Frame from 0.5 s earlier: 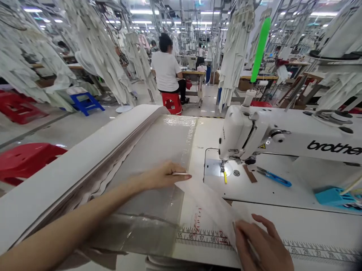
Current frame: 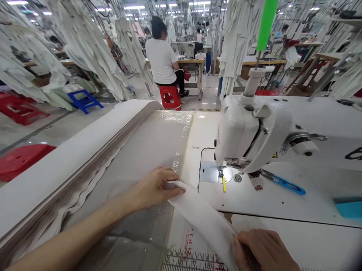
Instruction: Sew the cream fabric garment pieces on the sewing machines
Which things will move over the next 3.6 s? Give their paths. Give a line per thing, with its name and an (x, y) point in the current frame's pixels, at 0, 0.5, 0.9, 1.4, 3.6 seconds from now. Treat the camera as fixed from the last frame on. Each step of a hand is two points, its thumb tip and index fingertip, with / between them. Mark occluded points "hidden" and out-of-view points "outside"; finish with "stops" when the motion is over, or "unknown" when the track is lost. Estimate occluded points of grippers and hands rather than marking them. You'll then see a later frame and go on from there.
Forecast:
long cream fabric strip: (206, 218) (209, 222) (200, 215) (213, 200) hidden
left hand: (184, 186)/(172, 193) (187, 183)/(179, 182) (196, 187)/(206, 186) (216, 183)/(219, 171) unknown

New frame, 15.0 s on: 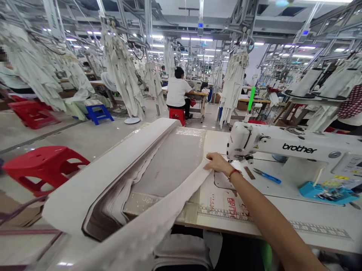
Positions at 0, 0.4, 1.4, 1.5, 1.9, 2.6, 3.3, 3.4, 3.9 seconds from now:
long cream fabric strip: (158, 217) (190, 201) (205, 195) (208, 194) (199, 197) (205, 196) (201, 199) (201, 200) (204, 201)
right hand: (204, 162)/(208, 162) (252, 209)/(253, 198) (274, 215)/(271, 210) (274, 216)/(271, 211) (275, 218)/(269, 211) (276, 228)/(274, 226) (276, 238)/(275, 234) (274, 237)/(274, 232) (277, 241)/(279, 238)

